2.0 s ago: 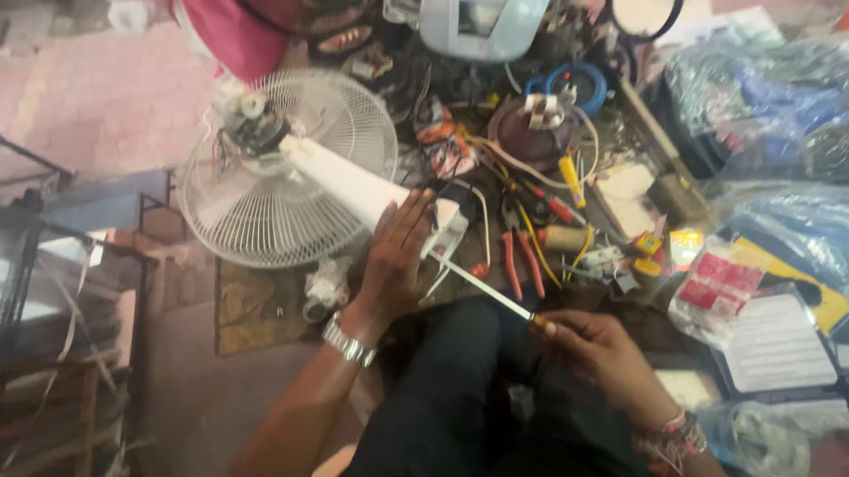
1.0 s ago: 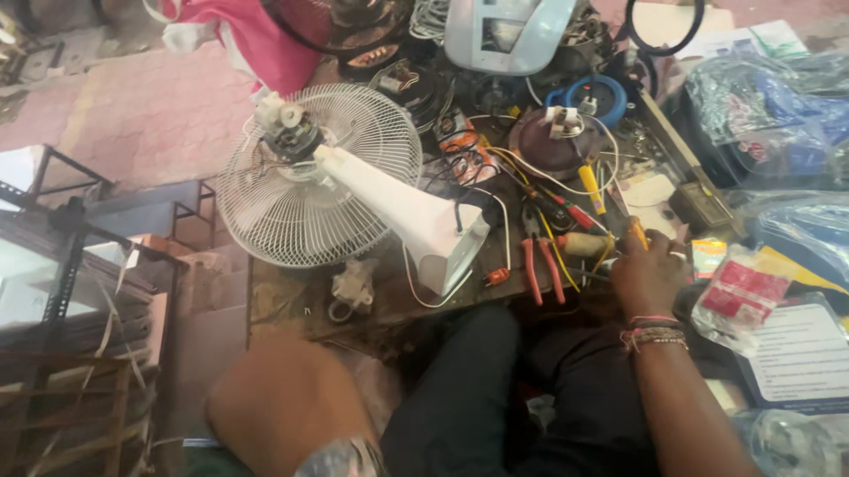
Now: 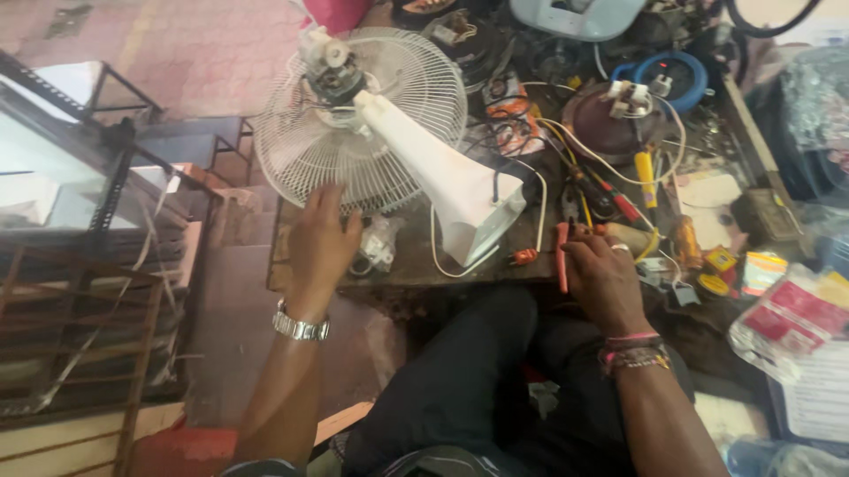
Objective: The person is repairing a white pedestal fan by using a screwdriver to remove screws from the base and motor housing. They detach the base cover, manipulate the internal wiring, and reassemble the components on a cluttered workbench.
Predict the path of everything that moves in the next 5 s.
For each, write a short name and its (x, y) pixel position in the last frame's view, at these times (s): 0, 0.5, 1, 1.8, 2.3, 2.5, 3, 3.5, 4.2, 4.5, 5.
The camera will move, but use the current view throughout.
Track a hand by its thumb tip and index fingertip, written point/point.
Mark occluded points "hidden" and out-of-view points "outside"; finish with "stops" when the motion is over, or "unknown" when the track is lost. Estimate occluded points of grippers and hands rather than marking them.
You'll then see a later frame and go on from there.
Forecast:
light blue fan base cover: (574, 12) (574, 12) (574, 12) (574, 12) (574, 12) (574, 12) (581, 6) outside (660, 358) (594, 352) (619, 331)
left hand: (359, 213)/(343, 183) (396, 262)/(365, 225) (407, 242)/(386, 215) (443, 272)/(436, 268) (461, 280)/(457, 253) (459, 277)/(453, 250) (451, 284)/(441, 261) (452, 291)/(443, 266) (553, 408)/(523, 333) (491, 343)/(492, 309) (560, 408)/(551, 369)
right hand: (569, 258)/(565, 248) (574, 259)/(570, 246) (575, 254)/(573, 246) (585, 264)/(585, 255) (587, 116)/(585, 107) (583, 71)/(576, 49) (578, 48)/(574, 44) outside (813, 316)/(810, 317) (645, 308)/(713, 290) (536, 349)/(611, 268)

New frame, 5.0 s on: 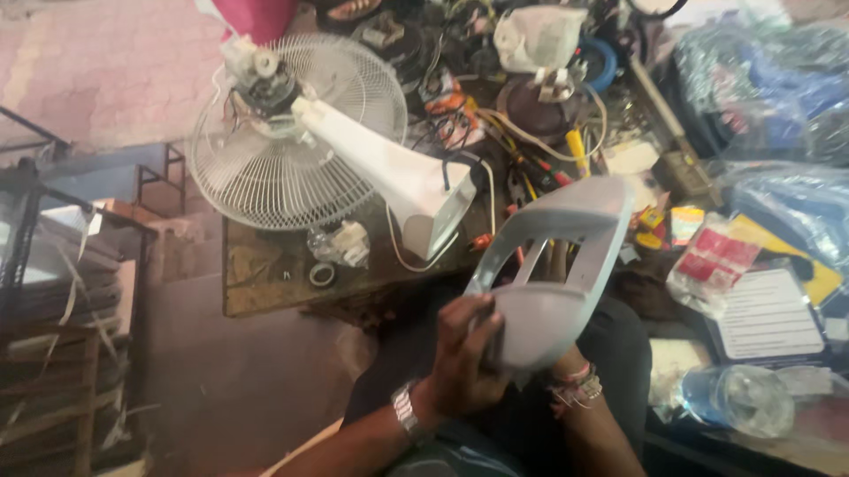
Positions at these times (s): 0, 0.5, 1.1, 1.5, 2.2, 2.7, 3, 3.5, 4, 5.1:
white pedestal fan: (326, 130) (326, 130) (326, 130) (317, 132) (324, 118) (318, 118) (315, 117) (315, 111) (317, 122) (316, 114)
light blue fan base cover: (552, 269) (581, 267) (612, 261) (572, 268) (494, 225) (464, 198) (460, 197) (535, 215) (465, 222) (443, 195)
white power cord with orange plug: (411, 269) (411, 269) (389, 289) (391, 271) stops
left hand: (518, 358)/(501, 321) (498, 371)/(474, 320) (401, 302)/(384, 290) (358, 172)/(383, 168) (351, 108)/(373, 112) (351, 121)/(372, 125) (350, 119)/(371, 123) (345, 106)/(367, 107) (355, 134)/(369, 132) (440, 220)/(405, 171)
right hand: (487, 308)/(542, 220) (500, 275)/(583, 188) (500, 250)/(589, 161) (491, 257)/(584, 170) (447, 267)/(516, 197) (435, 264)/(491, 185) (455, 245)/(476, 170) (483, 275)/(510, 195) (422, 251)/(486, 186) (413, 259)/(461, 188)

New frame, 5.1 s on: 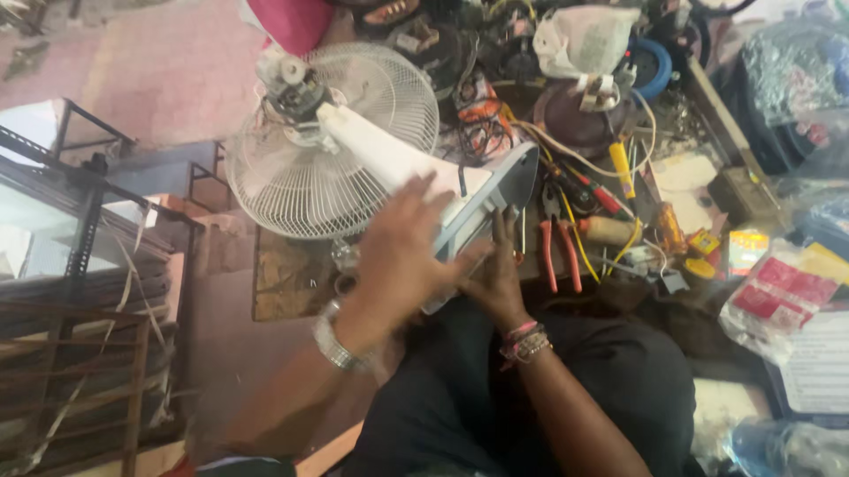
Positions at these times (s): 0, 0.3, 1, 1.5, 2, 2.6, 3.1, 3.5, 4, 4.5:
left hand: (477, 250)/(442, 199) (467, 221)/(456, 197) (297, 276)/(275, 251) (312, 274)/(307, 274) (304, 268)/(294, 260) (436, 356)/(430, 323) (451, 281)/(433, 260) (454, 226)/(449, 197) stops
right hand: (449, 280)/(501, 210) (452, 274)/(503, 209) (561, 226)/(578, 207) (561, 238)/(567, 218) (554, 247)/(560, 223) (456, 369)/(436, 345) (486, 303)/(486, 291) (493, 244)/(493, 233) (471, 229)/(474, 220) (465, 228)/(469, 219)

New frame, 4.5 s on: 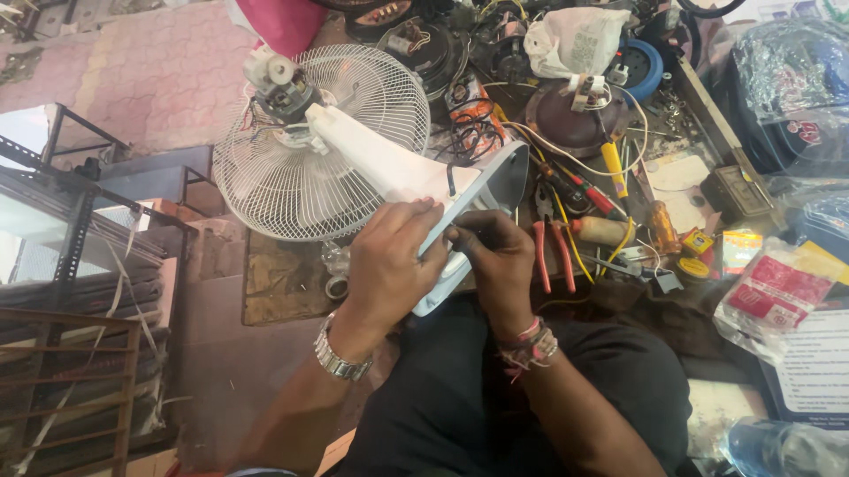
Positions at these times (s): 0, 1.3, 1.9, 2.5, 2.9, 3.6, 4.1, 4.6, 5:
amber-handled screwdriver: (657, 207) (657, 207) (657, 207) (657, 201) (663, 205) (588, 332) (556, 329) stops
left hand: (439, 236)/(440, 206) (434, 241)/(440, 208) (436, 242)/(441, 209) (446, 241)/(438, 214) (456, 241)/(438, 217) (457, 235)/(441, 213) (449, 236)/(441, 215) stops
right hand: (453, 234)/(458, 224) (454, 230)/(459, 229) (455, 235)/(457, 243) (661, 206)/(673, 200) (660, 202)/(679, 202) (602, 370)/(625, 327) (576, 364)/(590, 323) stops

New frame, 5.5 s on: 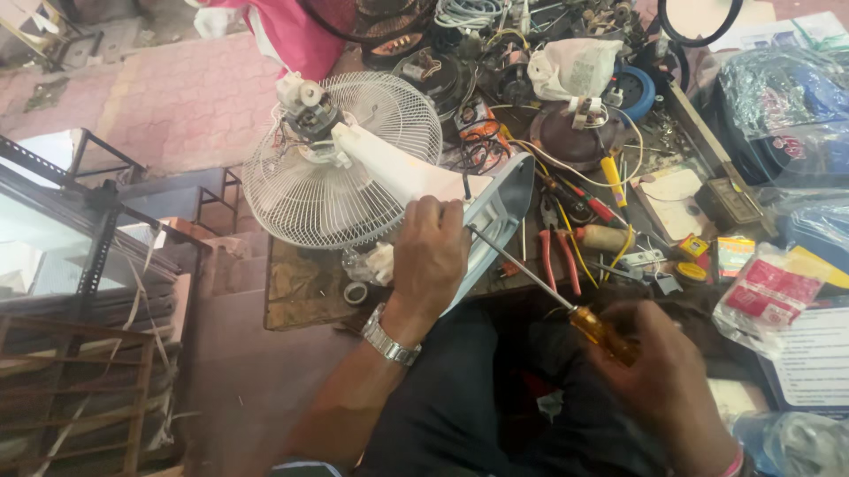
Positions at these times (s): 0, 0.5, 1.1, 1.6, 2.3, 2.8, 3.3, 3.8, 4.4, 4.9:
light blue fan base cover: (483, 228) (485, 228) (480, 236) (482, 256) (484, 248) (485, 245) (484, 244) (484, 247) (481, 245) (479, 232)
amber-handled screwdriver: (565, 305) (572, 295) (563, 306) (570, 325) (573, 320) (572, 316) (572, 310) (573, 312) (570, 308) (567, 298)
right hand: (580, 342)/(606, 312) (611, 336)/(616, 311) (589, 328)/(587, 329) (589, 338)/(583, 324) (595, 343)/(600, 307) (597, 326)/(589, 319) (594, 319)/(591, 321) (596, 316)/(590, 315) (592, 343)/(606, 312) (590, 336)/(599, 307)

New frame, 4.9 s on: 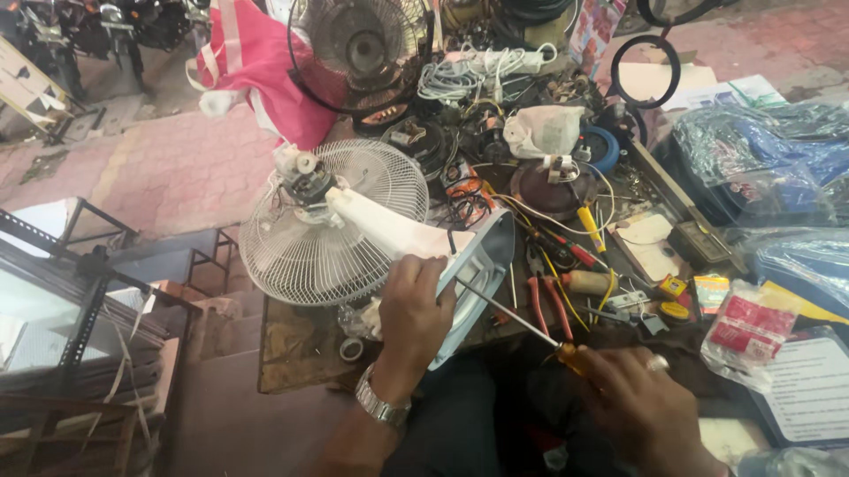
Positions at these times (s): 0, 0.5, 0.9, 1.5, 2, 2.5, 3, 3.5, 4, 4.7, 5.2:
amber-handled screwdriver: (549, 341) (550, 340) (547, 338) (611, 326) (599, 329) (590, 332) (593, 330) (605, 376) (588, 347) (569, 341) (563, 328)
left hand: (448, 281)/(445, 258) (449, 284)/(446, 263) (439, 295)/(427, 269) (319, 334)/(314, 330) (317, 338)/(312, 331) (298, 295)/(298, 295) (525, 362)/(535, 350) (494, 264)/(502, 262) (483, 261)/(496, 254) (473, 268)/(483, 256) (469, 269)/(495, 257)
right hand: (579, 381)/(584, 351) (577, 376)/(581, 344) (578, 365)/(577, 347) (610, 356)/(616, 339) (598, 360)/(605, 342) (591, 362)/(601, 346) (593, 360)/(602, 343) (623, 418)/(639, 389) (610, 386)/(621, 353) (590, 375)/(600, 344) (579, 362)/(596, 339)

